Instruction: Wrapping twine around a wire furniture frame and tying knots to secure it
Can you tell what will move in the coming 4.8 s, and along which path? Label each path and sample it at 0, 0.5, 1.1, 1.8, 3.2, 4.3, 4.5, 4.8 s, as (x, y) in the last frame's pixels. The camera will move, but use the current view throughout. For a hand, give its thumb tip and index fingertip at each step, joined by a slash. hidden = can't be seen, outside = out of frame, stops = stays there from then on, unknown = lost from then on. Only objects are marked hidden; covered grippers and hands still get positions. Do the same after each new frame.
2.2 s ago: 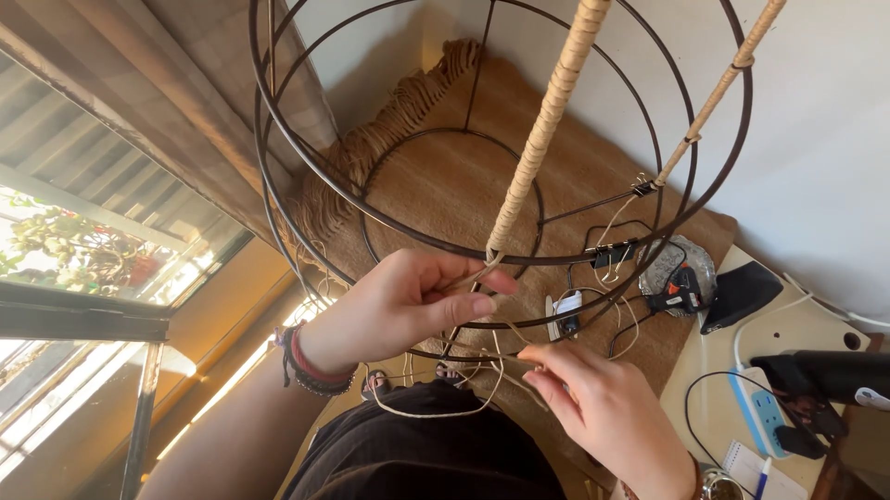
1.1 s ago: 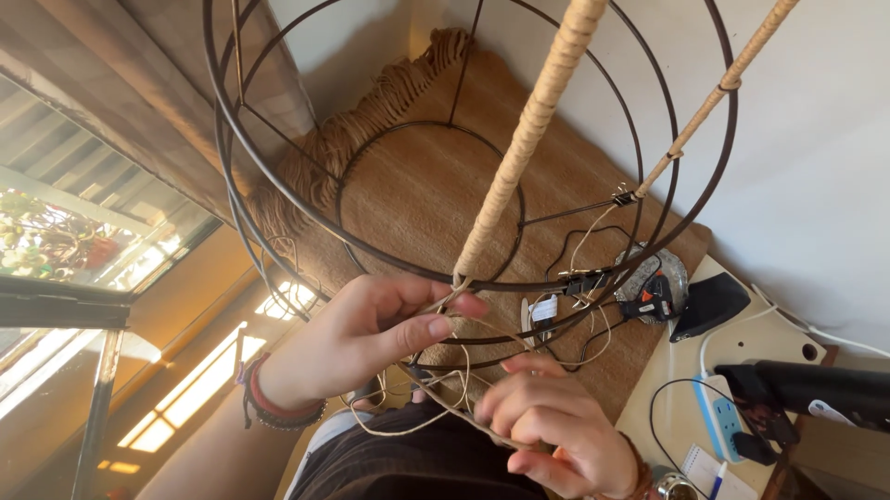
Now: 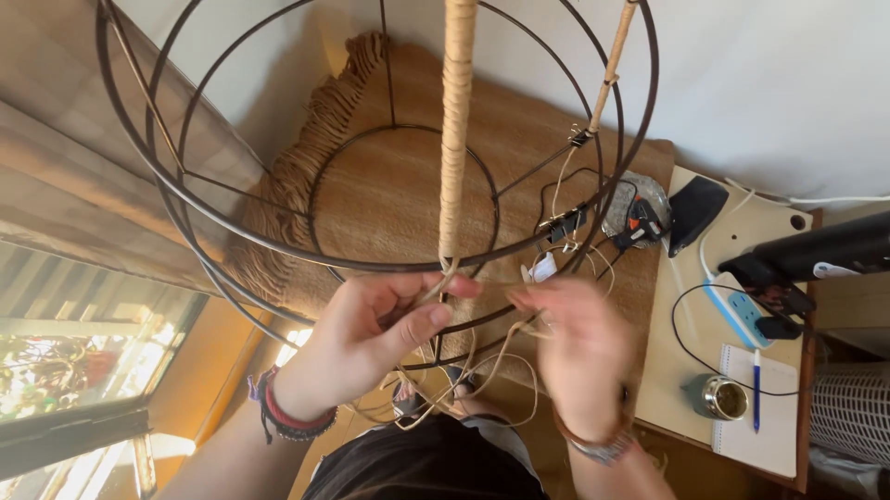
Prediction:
beige twine strand: (448, 285) (444, 287) (455, 314) (445, 302) (433, 352) (455, 345) (437, 345) (415, 324)
left hand: (449, 310)/(475, 287) (450, 308)/(476, 290) (440, 327)/(458, 277) (433, 320)/(468, 263) (374, 280)/(381, 268) (460, 326)/(479, 295) (444, 291)/(468, 298) (408, 277)/(433, 276)
right hand: (539, 299)/(535, 285) (497, 333)/(505, 336) (568, 475)/(550, 483) (510, 356)/(521, 329) (464, 241)/(445, 214) (633, 353)/(647, 392) (573, 347)/(571, 346) (484, 249)/(466, 240)

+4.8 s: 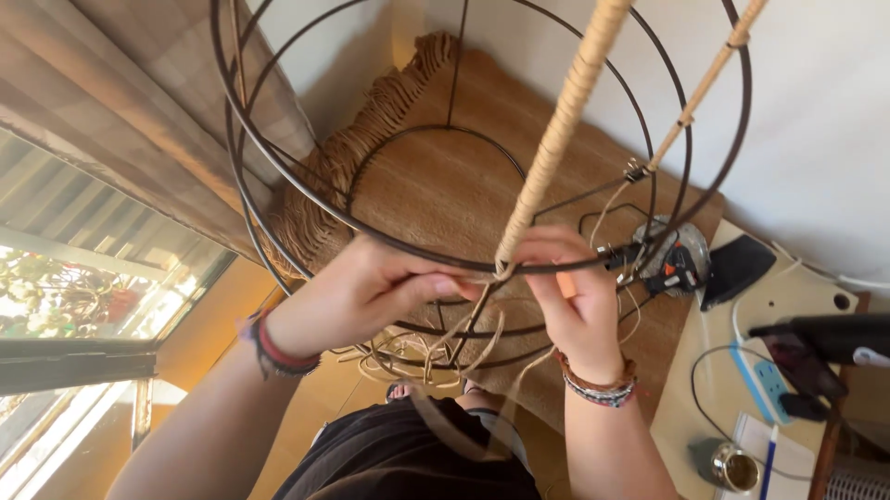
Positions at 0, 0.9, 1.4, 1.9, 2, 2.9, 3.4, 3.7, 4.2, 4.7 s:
beige twine strand: (452, 333) (490, 366) (464, 342) (437, 334) (429, 335) (477, 343) (436, 356) (434, 355) (452, 335) (466, 338)
left hand: (457, 285)/(479, 289) (488, 340)/(516, 314) (482, 308)/(506, 322) (429, 285)/(454, 283) (430, 251)/(436, 245) (497, 338)/(527, 311) (480, 306)/(483, 331) (463, 305)/(479, 298) (451, 250)/(462, 231) (507, 266)/(492, 279)
right hand: (532, 271)/(515, 259) (484, 468)/(493, 443) (680, 394)/(682, 442) (514, 272)/(496, 245) (508, 270)/(490, 232) (573, 441)/(595, 455) (545, 336)/(535, 314) (480, 325)/(479, 323) (522, 294)/(520, 257) (526, 292)/(500, 279)

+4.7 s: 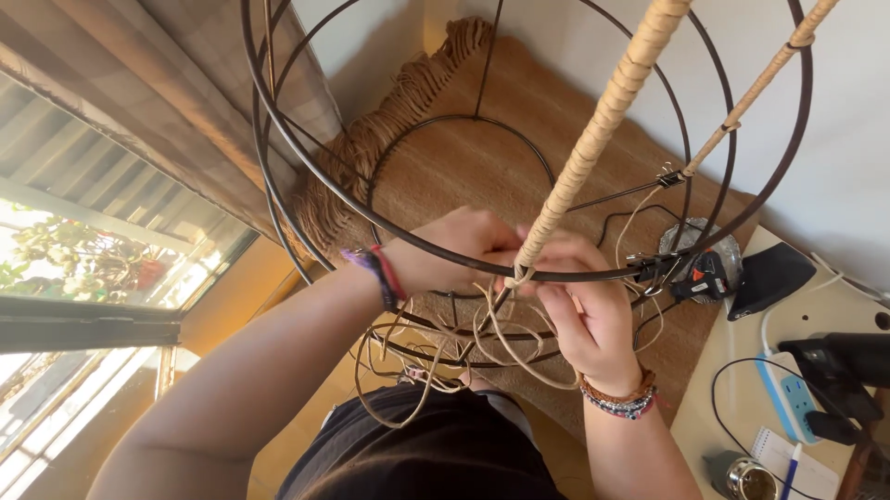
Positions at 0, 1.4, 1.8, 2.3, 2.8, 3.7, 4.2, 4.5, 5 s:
beige twine strand: (480, 333) (461, 346) (467, 352) (473, 334) (490, 339) (468, 348) (455, 334) (476, 331) (482, 322)
left hand: (527, 262)/(511, 275) (498, 304)/(495, 326) (485, 308)/(496, 313) (526, 254)/(529, 263) (492, 298)/(499, 295) (506, 307)/(498, 314) (504, 248)/(514, 253) (532, 265)/(527, 264) (512, 326)/(516, 316)
right hand: (546, 291)/(520, 275) (589, 349)/(564, 350) (531, 302)/(532, 292) (524, 295)/(516, 265) (566, 375)/(546, 364) (511, 393)/(513, 364) (517, 296)/(500, 260) (546, 299)/(538, 301) (474, 378)/(477, 361)

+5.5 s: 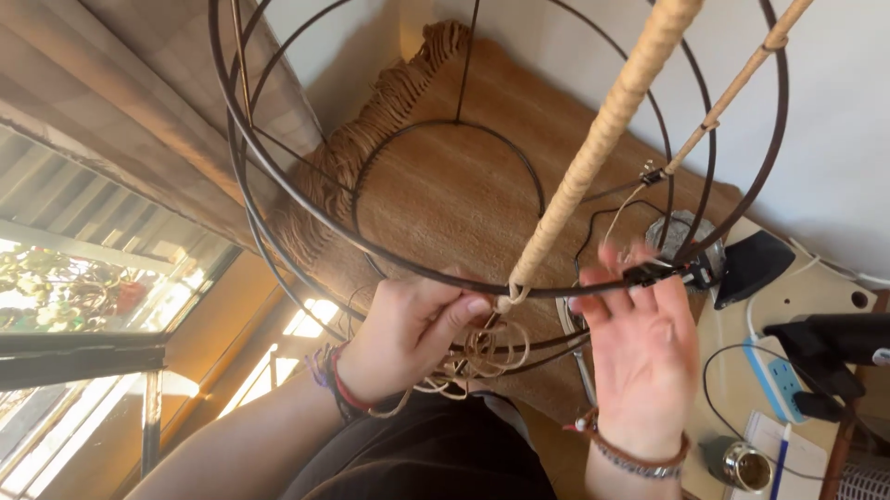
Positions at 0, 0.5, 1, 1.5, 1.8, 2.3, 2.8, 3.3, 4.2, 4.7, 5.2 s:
beige twine strand: (480, 350) (478, 351) (478, 347) (475, 353) (477, 356) (453, 351) (462, 340) (464, 331) stops
black binder clip: (648, 272) (642, 267) (585, 312) (513, 311) (495, 309) stops
left hand: (483, 306)/(489, 311) (479, 295)/(482, 306) (472, 302)/(478, 311) (468, 307)/(473, 311) (465, 307)/(470, 308) (372, 356)/(382, 341) (353, 358)/(371, 367) (424, 240)/(432, 229) (425, 423)/(430, 425) outside (551, 443)/(578, 427)
right hand: (647, 318)/(633, 277) (649, 292)/(626, 237) (587, 338)/(587, 301) (521, 331)/(529, 310) (501, 325)/(512, 307) (558, 293)/(535, 272) (491, 294)/(455, 261) (525, 256)/(510, 259) (564, 455)/(541, 462) (576, 403)/(537, 411) (523, 436)/(510, 438)

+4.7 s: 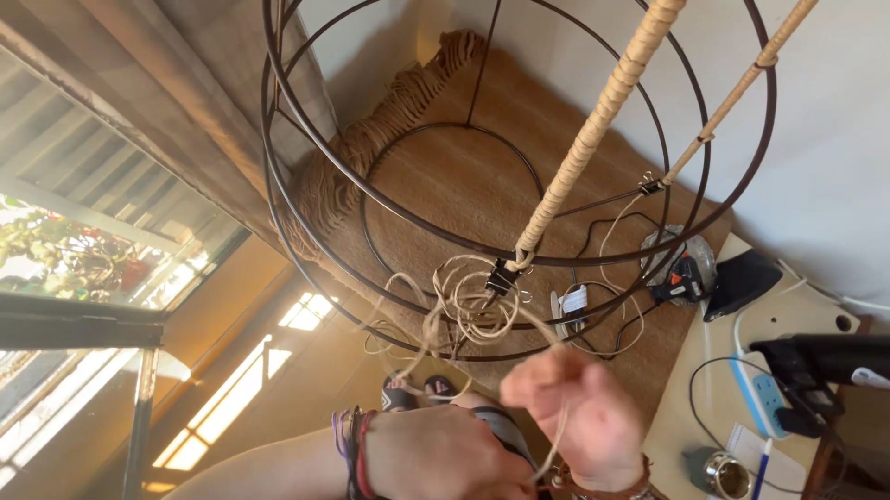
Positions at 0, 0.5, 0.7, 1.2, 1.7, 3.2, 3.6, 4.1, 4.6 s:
beige twine strand: (470, 308) (468, 303) (476, 290) (471, 296) (468, 298) (472, 286) (484, 287) (482, 293) (479, 312)
left hand: (513, 472)/(524, 471) (547, 399)/(572, 392) (484, 433)/(479, 440) (502, 416)/(505, 416) (473, 413)/(490, 415) (435, 345)/(427, 347) (463, 232)/(462, 213) (513, 363)/(526, 350) (460, 394)/(471, 395)
right hand: (572, 372)/(534, 379) (518, 409)/(504, 413) (618, 325)/(599, 345) (539, 398)/(507, 390) (493, 405)/(464, 383) (514, 262)/(506, 217) (529, 234)/(513, 229) (537, 370)/(525, 384) (553, 402)/(552, 430)

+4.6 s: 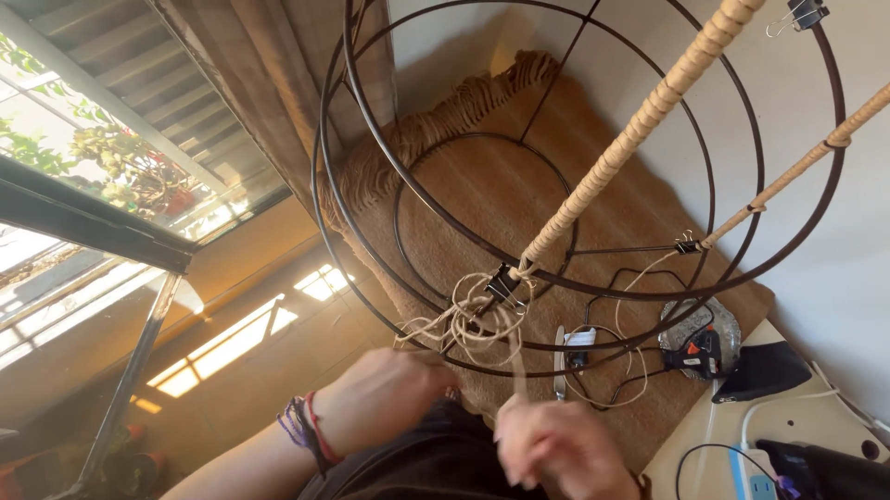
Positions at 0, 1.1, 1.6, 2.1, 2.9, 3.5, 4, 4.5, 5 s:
beige twine strand: (477, 319) (499, 312) (492, 309) (496, 312) (497, 299) (490, 304) (493, 311) (495, 315) (499, 304)
left hand: (437, 395)/(448, 399) (490, 429)/(528, 417) (480, 444)/(498, 448) (457, 422)/(469, 427) (484, 451)/(511, 454) (446, 395)/(453, 401) (494, 387)/(501, 358) (504, 401)/(538, 386) (497, 439)/(497, 443)
right hand: (523, 424)/(515, 453) (471, 439)/(474, 441) (463, 427)/(449, 400) (496, 409)/(465, 391) (495, 407)/(464, 388) (518, 383)/(484, 351) (536, 365)/(495, 358) (449, 479)/(453, 487) (476, 387)/(476, 395)

